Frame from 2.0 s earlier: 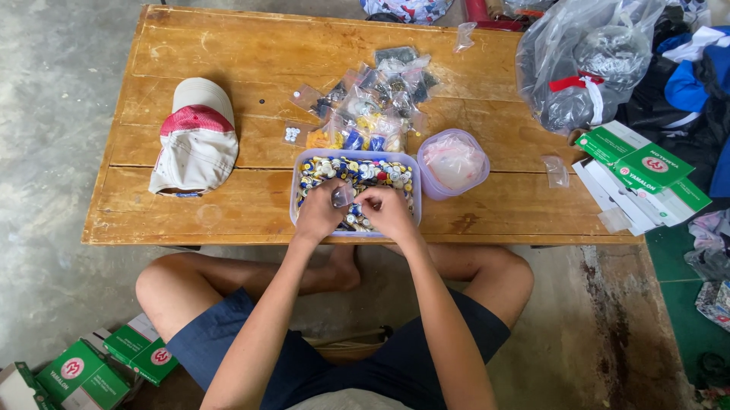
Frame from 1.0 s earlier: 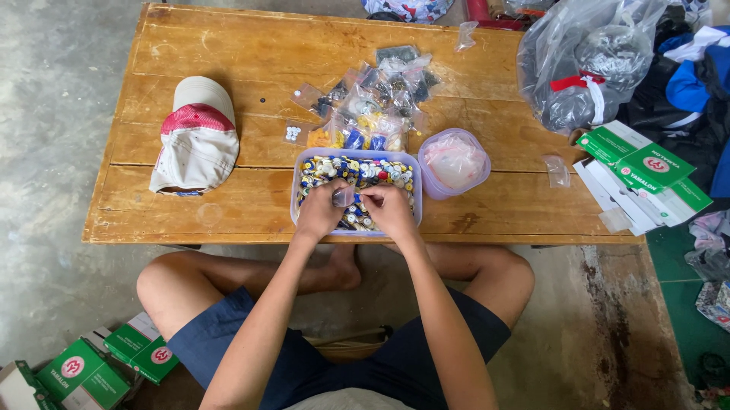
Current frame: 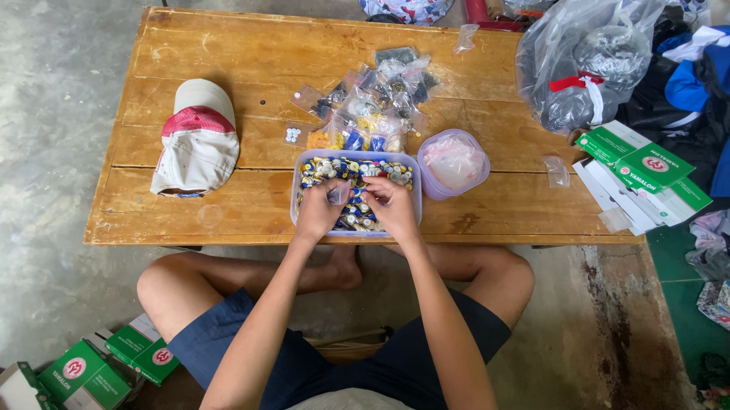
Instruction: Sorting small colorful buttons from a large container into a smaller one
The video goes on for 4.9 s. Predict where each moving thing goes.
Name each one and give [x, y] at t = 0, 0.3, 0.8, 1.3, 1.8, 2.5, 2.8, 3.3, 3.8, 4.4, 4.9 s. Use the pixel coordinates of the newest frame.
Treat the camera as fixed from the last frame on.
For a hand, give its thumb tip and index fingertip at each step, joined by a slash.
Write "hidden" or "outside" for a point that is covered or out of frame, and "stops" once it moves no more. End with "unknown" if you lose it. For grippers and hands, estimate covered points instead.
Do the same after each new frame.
small clear plastic zip bag: [339, 195] [339, 196] [342, 193] [344, 197] [321, 180] [345, 199] [344, 202] [344, 198] [341, 198] [336, 194] [337, 192]
left hand: [349, 192]/[354, 186] [352, 192]/[355, 185] [366, 198]/[355, 183] [364, 204]/[362, 189] [333, 173]/[323, 162] [346, 205]/[352, 195] [346, 206]/[353, 198] [346, 202]/[357, 197] [351, 197]/[358, 187] [347, 189]/[353, 184] [347, 187]/[353, 185]
right hand: [364, 195]/[363, 178] [361, 195]/[359, 182] [370, 187]/[364, 177] [359, 195]/[350, 184] [361, 207]/[358, 200] [360, 203]/[357, 198] [358, 203]/[354, 197] [355, 206]/[353, 198] [359, 199]/[356, 191] [362, 197]/[360, 183] [357, 201]/[355, 188]

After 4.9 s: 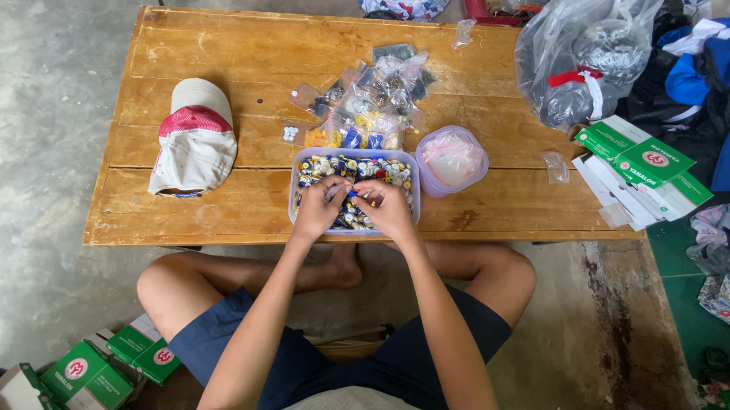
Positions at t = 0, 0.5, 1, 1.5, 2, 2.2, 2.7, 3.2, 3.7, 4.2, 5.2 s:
small clear plastic zip bag: [334, 191] [332, 188] [345, 191] [344, 194] [322, 173] [318, 172] [318, 168] [313, 169] [318, 167] [320, 171] [338, 186]
small blue button: [352, 194] [356, 191] [360, 181] [354, 189] hidden hidden hidden hidden hidden hidden hidden
left hand: [345, 186]/[351, 184] [340, 181]/[345, 183] [360, 194]/[352, 177] [363, 202]/[355, 179] [318, 174]/[321, 165] [310, 171]/[314, 162] [317, 173]/[309, 159] [313, 169]/[308, 163] [322, 171]/[313, 160] [330, 169]/[313, 159] [344, 193]/[349, 179]
right hand: [355, 199]/[353, 187] [359, 197]/[357, 188] [364, 186]/[366, 180] [364, 188]/[356, 183] [367, 200]/[357, 210] [348, 201]/[342, 206] [352, 200]/[346, 193] [346, 199]/[340, 188] [353, 195]/[350, 179] [347, 189]/[344, 168] [363, 198]/[356, 184]

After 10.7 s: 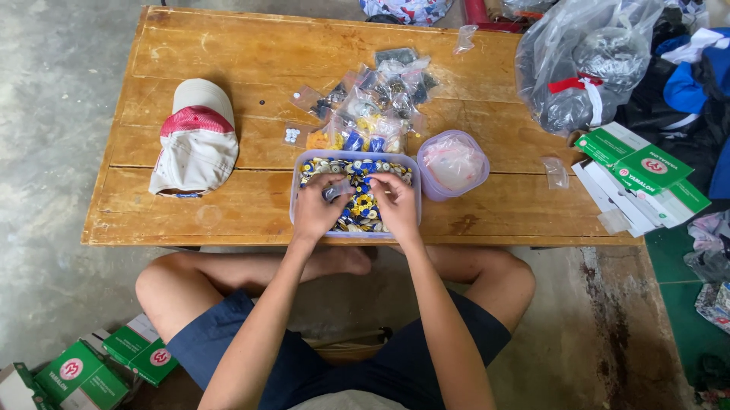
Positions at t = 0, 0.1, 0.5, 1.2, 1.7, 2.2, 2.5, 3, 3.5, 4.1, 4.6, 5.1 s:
small blue button: [367, 181] [364, 183] [355, 191] hidden hidden hidden hidden hidden hidden hidden hidden hidden
left hand: [350, 192]/[345, 178] [358, 190]/[348, 173] [360, 201]/[352, 187] [340, 171]/[332, 168] [354, 182]/[347, 186] [354, 182]/[347, 187] [355, 187]/[349, 184] [357, 202]/[353, 187] [362, 194]/[352, 178] [346, 178]/[330, 173] [348, 179]/[340, 175] [341, 181]/[337, 170]
right hand: [372, 182]/[368, 176] [369, 183]/[364, 177] [359, 190]/[354, 184] [368, 191]/[365, 179] [359, 197]/[357, 178] [356, 193]/[357, 188] [358, 182]/[357, 182] [354, 188]/[350, 182] [364, 180]/[354, 174] [369, 195]/[362, 185] [367, 196]/[358, 185] [371, 192]/[360, 179]

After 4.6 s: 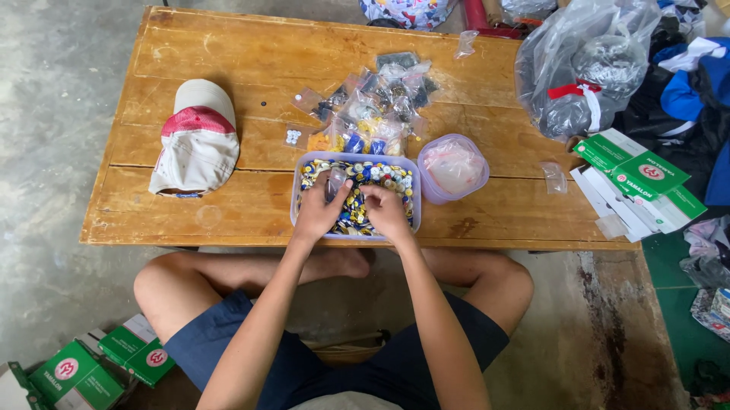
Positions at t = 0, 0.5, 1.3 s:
left hand: [349, 181]/[340, 177] [342, 183]/[338, 172] [339, 197]/[342, 191]

